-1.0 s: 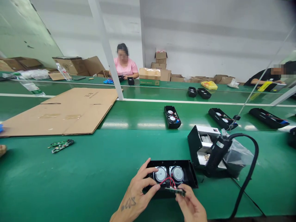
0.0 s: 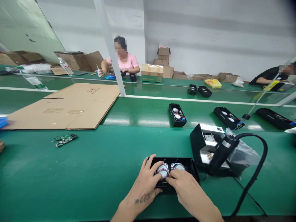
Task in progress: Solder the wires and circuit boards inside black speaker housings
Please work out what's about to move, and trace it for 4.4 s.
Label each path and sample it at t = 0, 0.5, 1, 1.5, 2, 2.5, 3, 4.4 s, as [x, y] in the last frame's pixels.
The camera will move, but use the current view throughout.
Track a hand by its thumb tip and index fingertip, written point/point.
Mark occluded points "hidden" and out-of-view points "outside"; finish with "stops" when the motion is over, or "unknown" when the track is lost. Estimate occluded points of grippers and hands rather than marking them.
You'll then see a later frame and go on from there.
black speaker housing with wired circuit board: [172, 173] [173, 174] [176, 170] [169, 164] [169, 164] [170, 162] [170, 162] [171, 170]
black corded electric screwdriver: [223, 153] [223, 153] [223, 153] [223, 153] [223, 153] [223, 153] [223, 153] [280, 160]
left hand: [157, 186]/[163, 177] [158, 186]/[163, 182] [162, 186]/[165, 179] [165, 177]/[157, 169] [164, 175]/[160, 167] [167, 175]/[159, 167] [167, 175]/[159, 168] [163, 183]/[160, 181]
right hand: [175, 180]/[166, 183] [174, 191]/[161, 181] [174, 184]/[165, 182] [170, 174]/[166, 168] [167, 175]/[165, 168] [167, 172]/[165, 168] [166, 172]/[165, 167] [242, 147]/[253, 145]

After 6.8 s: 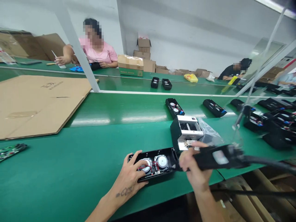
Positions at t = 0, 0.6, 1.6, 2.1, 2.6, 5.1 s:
black speaker housing with wired circuit board: [154, 164] [155, 164] [152, 167] [150, 167] [154, 166] [133, 107]
black corded electric screwdriver: hidden [202, 142] [165, 161] [159, 163] [149, 165] [198, 136]
left hand: [147, 180]/[144, 177] [147, 180]/[146, 176] [150, 181]/[151, 174] [149, 178]/[151, 173] [149, 180]/[149, 177] unknown

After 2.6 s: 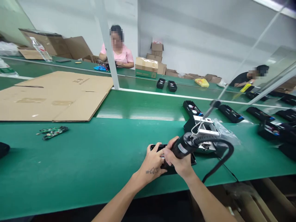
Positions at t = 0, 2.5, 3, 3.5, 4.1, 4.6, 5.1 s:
black speaker housing with wired circuit board: [170, 159] [159, 106] stops
black corded electric screwdriver: [182, 147] [215, 136] stops

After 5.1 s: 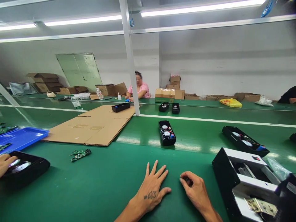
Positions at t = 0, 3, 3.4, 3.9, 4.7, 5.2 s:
black speaker housing with wired circuit board: [24, 170] outside outside outside outside outside
left hand: [171, 191]/[170, 171] outside outside/[142, 212] outside/[156, 220] outside outside
right hand: [181, 177]/[180, 180] outside outside outside outside outside

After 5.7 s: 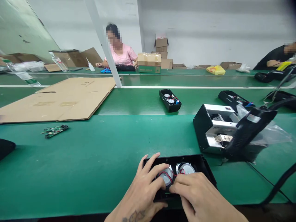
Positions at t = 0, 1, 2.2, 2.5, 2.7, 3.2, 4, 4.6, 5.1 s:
black speaker housing with wired circuit board: [178, 178] [178, 176] [173, 164] [172, 164] [172, 164] [171, 164] [171, 163] [170, 162] [172, 165]
left hand: [163, 200]/[163, 188] [160, 197]/[164, 184] [165, 182]/[155, 166] [166, 182]/[157, 171] [166, 180]/[159, 174] [167, 179]/[160, 172] [166, 176]/[160, 170] [166, 175]/[160, 169] [167, 179]/[161, 173]
right hand: [185, 193]/[171, 198] [184, 192]/[170, 198] [171, 174]/[172, 165] [171, 178]/[174, 169] [170, 177]/[174, 168] [169, 177]/[168, 167] [170, 171]/[172, 166] [167, 173]/[171, 165] [169, 176]/[168, 169]

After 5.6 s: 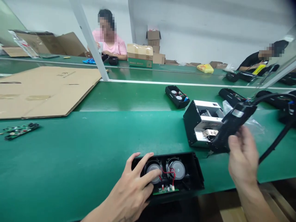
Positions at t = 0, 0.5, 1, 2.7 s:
black speaker housing with wired circuit board: [167, 176] [164, 173] [165, 169] [167, 171]
black corded electric screwdriver: [232, 125] [243, 133] [267, 109] [261, 189]
left hand: [154, 199]/[150, 190] [157, 193]/[152, 186] [163, 193]/[153, 186] [161, 195]/[154, 187]
right hand: [230, 133]/[238, 122] [222, 131]/[229, 131] [224, 114]/[233, 113] [217, 182]/[221, 179]

